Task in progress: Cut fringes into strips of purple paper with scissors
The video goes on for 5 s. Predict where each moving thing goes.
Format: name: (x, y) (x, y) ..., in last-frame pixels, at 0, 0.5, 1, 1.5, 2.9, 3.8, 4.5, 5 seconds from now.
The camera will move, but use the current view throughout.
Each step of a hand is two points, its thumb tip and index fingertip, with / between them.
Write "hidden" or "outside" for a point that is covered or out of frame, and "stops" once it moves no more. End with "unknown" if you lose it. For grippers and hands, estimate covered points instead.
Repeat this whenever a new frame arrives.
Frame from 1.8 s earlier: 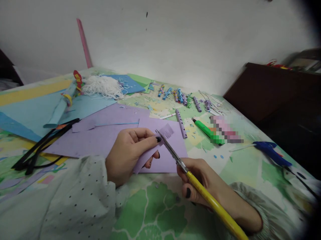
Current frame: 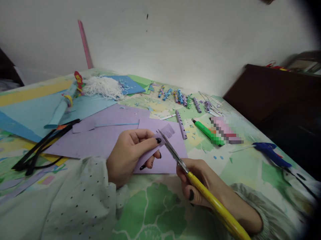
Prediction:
right hand: (177, 198)/(193, 184) (175, 193)/(193, 186) (173, 191)/(190, 187) (172, 198)/(191, 186) (174, 187)/(189, 186) (173, 189)/(191, 186) (175, 187)/(188, 187) (179, 192)/(193, 184)

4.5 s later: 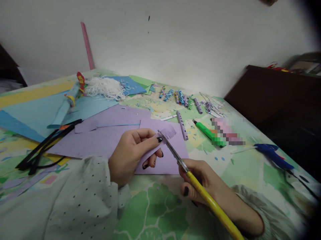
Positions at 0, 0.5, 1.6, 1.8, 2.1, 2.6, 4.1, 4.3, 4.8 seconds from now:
right hand: (176, 188)/(190, 188) (181, 192)/(194, 185) (178, 195)/(194, 186) (176, 197)/(195, 187) (175, 189)/(192, 187) (176, 195)/(194, 185) (181, 198)/(193, 186) (180, 198)/(194, 187) (178, 189)/(190, 187)

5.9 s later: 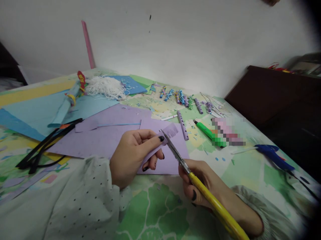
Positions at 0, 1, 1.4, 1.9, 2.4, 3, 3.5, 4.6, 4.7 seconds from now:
right hand: (181, 196)/(194, 187) (177, 189)/(192, 186) (180, 199)/(193, 186) (178, 190)/(193, 187) (182, 191)/(192, 187) (179, 193)/(191, 188) (180, 191)/(192, 187) (178, 189)/(191, 186) (177, 189)/(191, 186)

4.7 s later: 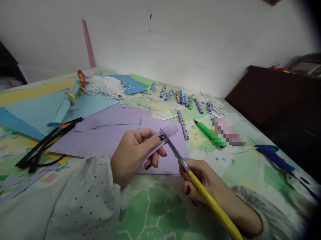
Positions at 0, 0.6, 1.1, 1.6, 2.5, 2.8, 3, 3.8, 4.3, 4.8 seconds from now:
right hand: (178, 188)/(191, 186) (179, 187)/(191, 186) (183, 190)/(190, 187) (178, 188)/(190, 187) (183, 196)/(191, 187) (182, 188)/(190, 187) (178, 187)/(190, 187) (185, 191)/(193, 187) (179, 186)/(189, 186) (177, 185)/(187, 186)

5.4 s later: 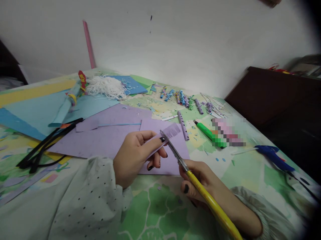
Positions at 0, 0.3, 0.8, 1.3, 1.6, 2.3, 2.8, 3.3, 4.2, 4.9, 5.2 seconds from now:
right hand: (178, 186)/(190, 188) (180, 187)/(190, 186) (183, 189)/(189, 187) (179, 186)/(191, 187) (177, 185)/(191, 186) (183, 194)/(193, 187) (178, 188)/(192, 187) (177, 185)/(191, 186) (180, 190)/(191, 187) (177, 187)/(189, 187) (181, 185)/(190, 186)

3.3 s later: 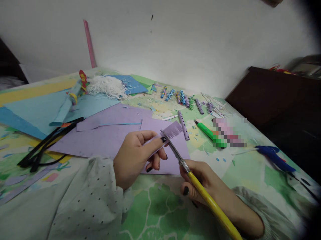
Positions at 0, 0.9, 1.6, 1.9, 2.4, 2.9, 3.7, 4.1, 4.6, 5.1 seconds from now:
right hand: (178, 186)/(192, 187) (181, 191)/(192, 188) (177, 188)/(190, 188) (182, 186)/(190, 186) (184, 191)/(191, 188) (180, 186)/(189, 188) (185, 193)/(194, 186) (183, 191)/(192, 187) (180, 186)/(191, 188) (179, 188)/(190, 188)

